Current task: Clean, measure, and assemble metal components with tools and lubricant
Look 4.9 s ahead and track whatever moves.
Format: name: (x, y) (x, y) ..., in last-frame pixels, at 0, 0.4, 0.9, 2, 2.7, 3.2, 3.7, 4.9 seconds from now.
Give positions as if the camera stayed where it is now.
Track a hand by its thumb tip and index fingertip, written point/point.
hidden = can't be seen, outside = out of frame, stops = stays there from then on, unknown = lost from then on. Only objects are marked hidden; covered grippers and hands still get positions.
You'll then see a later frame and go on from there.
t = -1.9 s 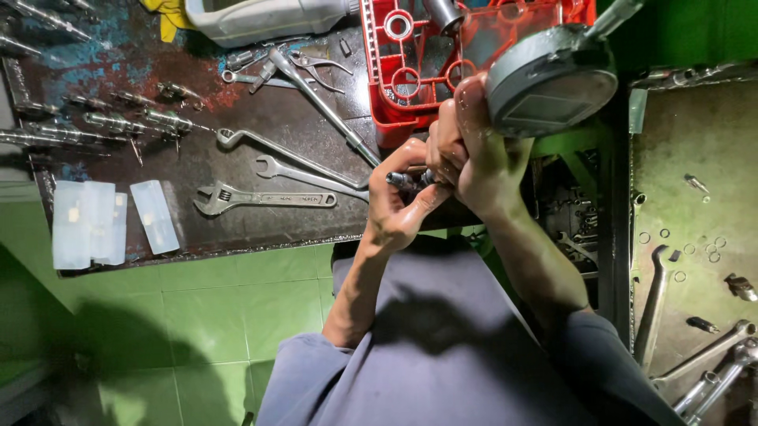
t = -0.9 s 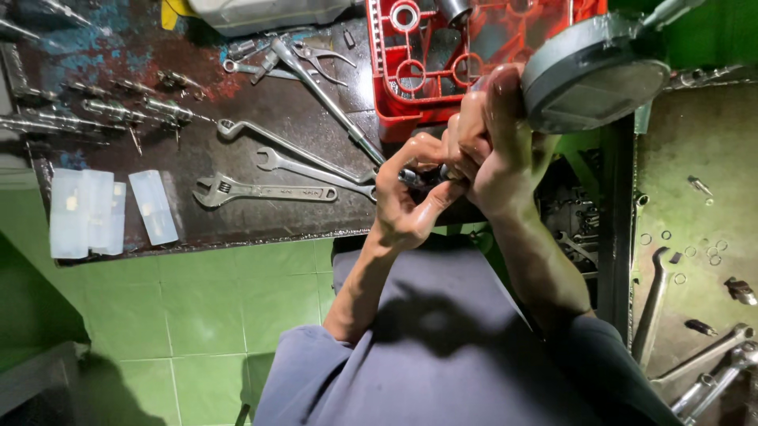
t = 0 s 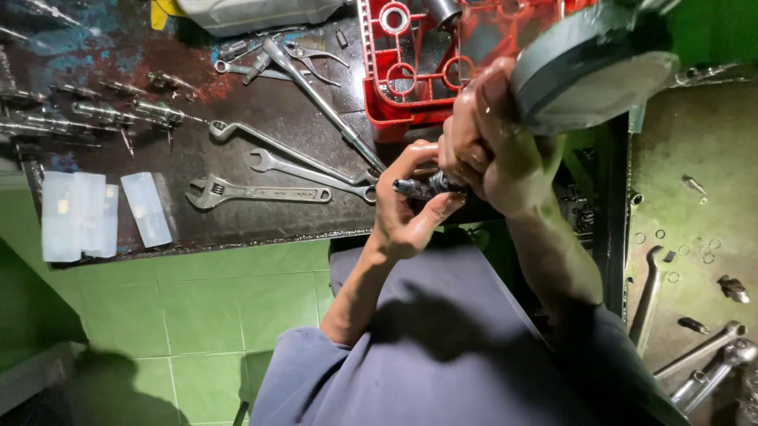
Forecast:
digital dial gauge with metal stem: (592, 71) (601, 89) (598, 71) (585, 77) (581, 84) (613, 101) (683, 158) outside
dark fuel injector body: (426, 186) (426, 188) (429, 177) (426, 186) (421, 184) (459, 184) (571, 219) outside
left hand: (455, 194)/(450, 159) (462, 194)/(451, 181) (470, 180)/(461, 165) (466, 188)/(458, 168) (463, 185)/(456, 170) (485, 188)/(482, 176) (564, 227)/(557, 220) (732, 274)/(740, 266)
right hand: (492, 74)/(488, 139) (499, 98)/(496, 160) (521, 71)/(490, 153) (492, 88)/(487, 130) (497, 81)/(478, 163) (537, 84)/(512, 163) (632, 142)/(616, 203) outside

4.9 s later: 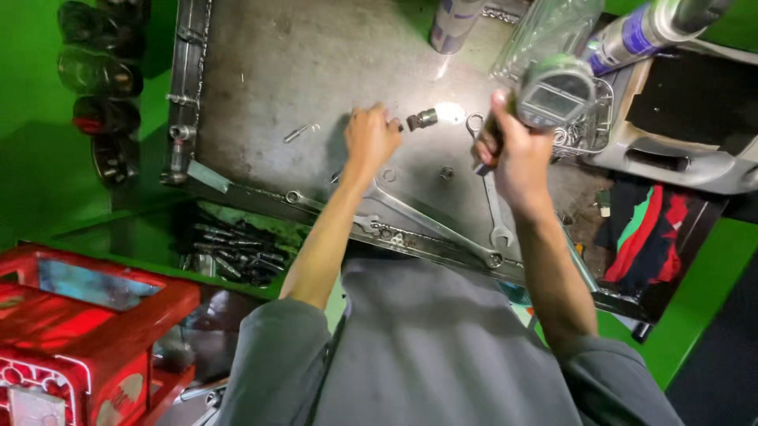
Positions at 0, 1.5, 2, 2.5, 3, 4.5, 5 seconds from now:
digital dial gauge with metal stem: (554, 95) (589, 197) (548, 188) (581, 202) (698, 179) (574, 139) (617, 173)
dark fuel injector body: (381, 128) (380, 161) (380, 161) (380, 161) (380, 161) (363, 131) (438, 208)
cylindrical metal injector solenoid: (422, 120) (468, 261) (456, 254) (464, 246) (473, 237) (412, 148) (412, 148)
left hand: (390, 127)/(387, 113) (499, 266)/(495, 242) (496, 267)/(481, 257) (508, 273)/(502, 261) (503, 244)/(500, 223) (371, 133)/(367, 123) (452, 209)/(455, 186)
right hand: (492, 98)/(502, 125) (507, 203)/(503, 225) (478, 201)/(486, 224) (501, 208)/(508, 234) (589, 178)/(586, 197) (497, 142)/(504, 167) (542, 164)/(532, 175)

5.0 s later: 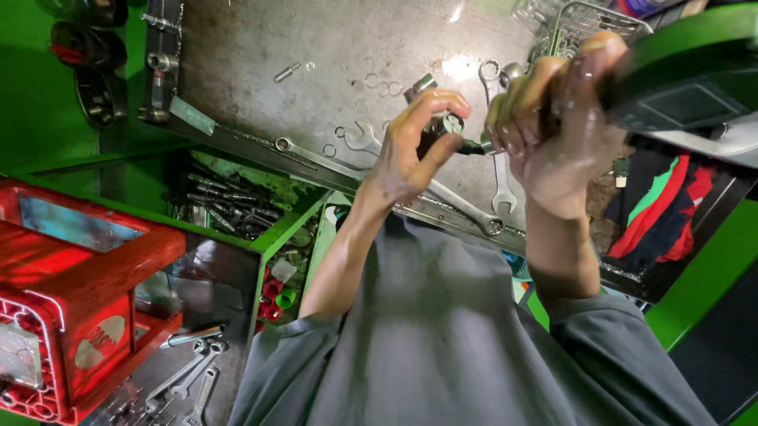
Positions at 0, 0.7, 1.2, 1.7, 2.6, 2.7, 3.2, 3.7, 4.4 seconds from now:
digital dial gauge with metal stem: (685, 73) (668, 68) (646, 67) (637, 57) (551, 111) (558, 113) (533, 96) (288, 137) outside
dark fuel injector body: (441, 133) (462, 153) (463, 158) (474, 163) (320, 270) (315, 279) (312, 263) (115, 378) outside
left hand: (457, 142)/(464, 121) (485, 161)/(491, 139) (481, 168)/(488, 142) (478, 164)/(480, 156) (421, 197)/(424, 180) (411, 199)/(419, 187) (413, 193)/(409, 188) (295, 249)/(282, 228) outside
right hand: (581, 67)/(566, 82) (561, 63)/(548, 79) (539, 66)/(525, 96) (528, 57)/(522, 93) (439, 122)/(441, 160) (440, 120)/(440, 166) (434, 95)/(429, 152) (239, 174)/(273, 201) outside

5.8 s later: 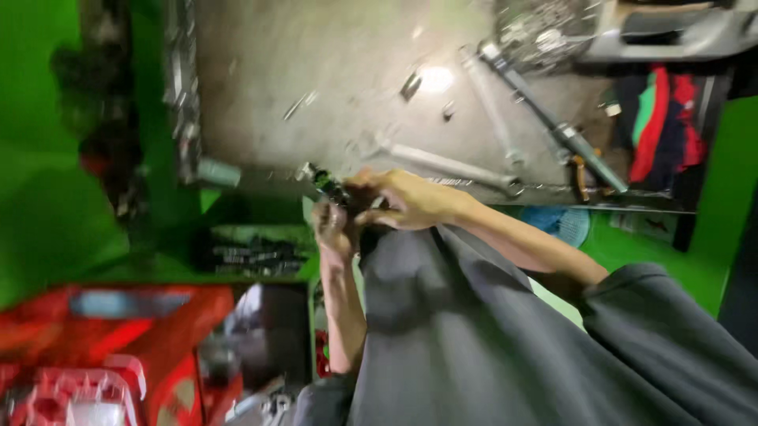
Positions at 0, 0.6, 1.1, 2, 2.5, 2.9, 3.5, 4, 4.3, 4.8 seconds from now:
dark fuel injector body: (329, 189) (353, 121) (353, 130) stops
cylindrical metal injector solenoid: (411, 85) (411, 85) (411, 85) (411, 85) (411, 85) (411, 85) (411, 85) (420, 88) (429, 91) (358, 50)
left hand: (317, 205)/(329, 179) (367, 121)/(360, 120) (351, 98)/(336, 74) (462, 46)/(458, 53) (455, 9)/(457, 21) outside/(468, 8) (472, 25)/(455, 4) (338, 85)/(327, 81) (257, 19)/(245, 15) (320, 47)/(305, 1)
right hand: (355, 217)/(356, 211) (395, 92)/(421, 69) (417, 101)/(402, 92) (438, 113)/(435, 116) (451, 96)/(439, 94) (485, 29)/(494, 15) (482, 65)/outside (427, 91)/(415, 59) (423, 86)/(403, 81) (306, 23)/outside

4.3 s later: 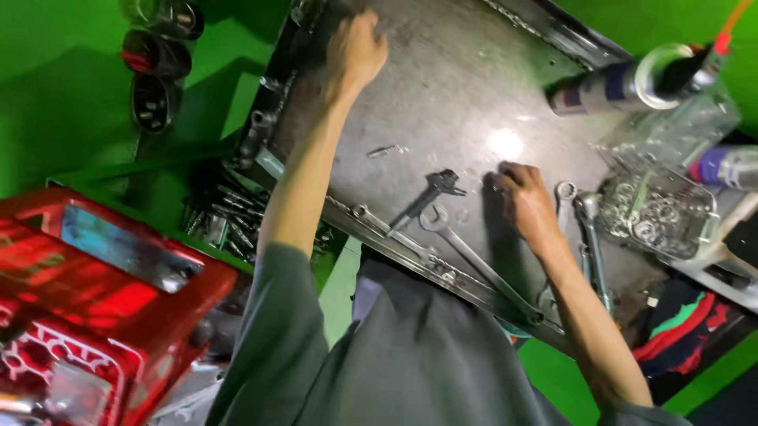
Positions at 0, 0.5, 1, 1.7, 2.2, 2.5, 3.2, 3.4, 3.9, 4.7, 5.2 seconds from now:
cylindrical metal injector solenoid: (503, 181) (464, 122) (349, 76) (384, 14) (405, 18) (381, 9) (391, 73) (391, 78) (394, 83) (413, 105) (416, 112)
left hand: (385, 40)/(375, 26) (443, 144)/(454, 94) (363, 51)/(349, 58) (383, 7)/outside (396, 24)/outside outside/(394, 1) (438, 74)/(407, 74) (435, 80)/(406, 81) (424, 73)/(409, 78) (410, 74)/(416, 77) (411, 88)/(415, 89)
right hand: (506, 196)/(491, 180) (445, 123)/(466, 102) (378, 11)/outside (424, 19)/(427, 21) (443, 52)/(443, 51) (443, 40)/(443, 42) (442, 90)/(447, 88) (441, 98)/(446, 96) (463, 92)/(465, 92) (413, 101)/(420, 96) (411, 97)/(415, 95)

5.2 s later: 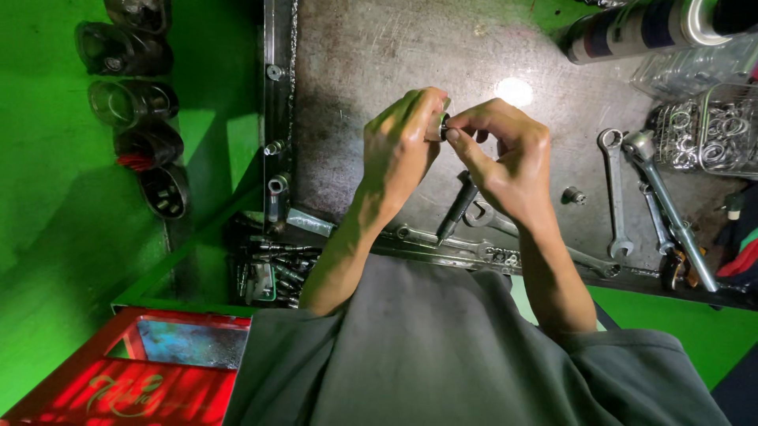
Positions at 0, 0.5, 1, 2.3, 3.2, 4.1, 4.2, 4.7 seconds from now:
dark fuel injector body: (458, 206) (458, 206) (458, 206) (458, 206) (458, 206) (466, 178) (467, 179) (535, 201)
cylindrical metal injector solenoid: (441, 125) (436, 126) (439, 136) (449, 134) (534, 160) (655, 203) (651, 207) (657, 209)
left hand: (432, 108)/(441, 112) (434, 104)/(442, 119) (464, 115)/(462, 121) (441, 122)/(457, 128) (453, 169)/(448, 147) (473, 193)/(458, 190) (477, 191)/(463, 188) (552, 205)/(543, 197)
right hand: (447, 131)/(450, 126) (451, 136)/(441, 131) (480, 150)/(449, 147) (457, 146)/(464, 131) (518, 172)/(535, 146) (632, 214)/(636, 192) (637, 216)/(632, 194) (640, 224)/(630, 197)

